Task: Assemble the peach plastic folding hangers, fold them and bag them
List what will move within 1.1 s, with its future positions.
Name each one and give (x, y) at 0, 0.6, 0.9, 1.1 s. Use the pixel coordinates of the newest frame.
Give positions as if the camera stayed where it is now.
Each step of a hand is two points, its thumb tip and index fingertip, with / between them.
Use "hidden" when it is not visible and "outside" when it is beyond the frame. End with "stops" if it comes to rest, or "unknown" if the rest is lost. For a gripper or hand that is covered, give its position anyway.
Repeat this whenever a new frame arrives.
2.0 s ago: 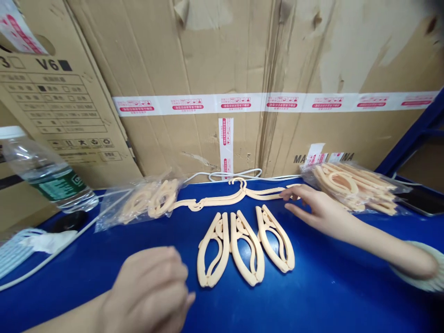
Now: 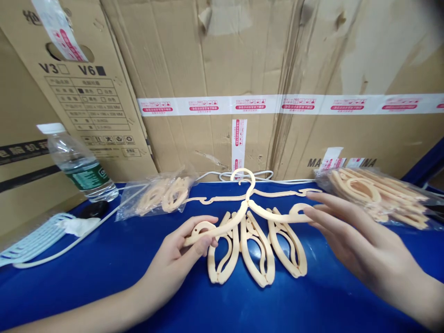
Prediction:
peach folding hanger: (246, 206) (265, 282) (249, 281) (247, 265)
left hand: (213, 233)/(217, 221) (228, 253)/(222, 229) (229, 268)/(224, 244) (229, 268)/(222, 249)
right hand: (322, 226)/(301, 209) (296, 240)/(291, 216) (288, 303)/(276, 287) (291, 308)/(271, 274)

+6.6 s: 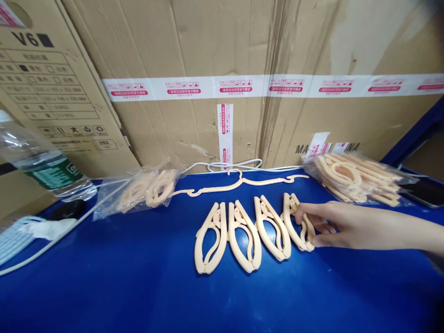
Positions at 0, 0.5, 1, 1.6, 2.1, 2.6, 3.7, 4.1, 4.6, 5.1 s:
peach folding hanger: (241, 182) (241, 182) (241, 180) (262, 154) (228, 205) (230, 217) (239, 242) (228, 235) (227, 288) (228, 292)
right hand: (309, 241)/(299, 227) (301, 195)/(298, 194) (279, 182)/(274, 185) (325, 185)/(328, 185) (303, 236)/(290, 229) (305, 237)/(290, 228) (297, 221)/(291, 215) (292, 222)/(284, 214) (267, 293)/(271, 282) outside/(241, 294)

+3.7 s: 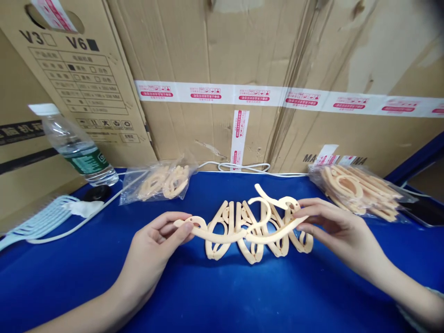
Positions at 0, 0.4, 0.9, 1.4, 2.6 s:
peach folding hanger: (248, 236) (239, 229) (238, 270) (238, 273) (327, 226)
left hand: (194, 221)/(189, 218) (191, 217)/(182, 217) (218, 246)/(212, 236) (220, 256)/(209, 247) (210, 259)/(219, 266)
right hand: (298, 224)/(294, 218) (295, 224)/(288, 216) (270, 276)/(273, 269) (276, 325)/(249, 275) (337, 239)/(321, 219)

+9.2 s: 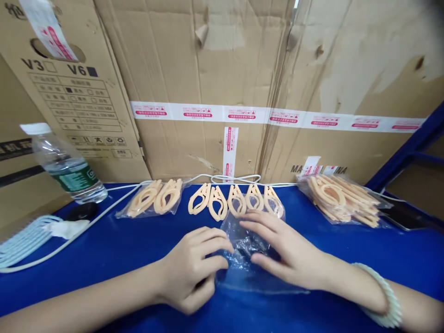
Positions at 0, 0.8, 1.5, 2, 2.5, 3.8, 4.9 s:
peach folding hanger: (273, 203) (273, 203) (272, 202) (306, 230) (290, 298) (271, 233) (266, 236)
clear plastic bag: (253, 252) (247, 254) (253, 246) (256, 244) (262, 248) (264, 271) (263, 272)
left hand: (214, 272)/(231, 274) (224, 262)/(237, 260) (220, 259)/(240, 260) (231, 267)/(246, 255) (228, 281)/(255, 265) (231, 295)/(257, 268) (227, 287)/(255, 270)
right hand: (255, 251)/(241, 224) (264, 246)/(269, 254) (287, 201)/(264, 194) (324, 235)/(301, 228) outside (268, 252)/(276, 254) unknown

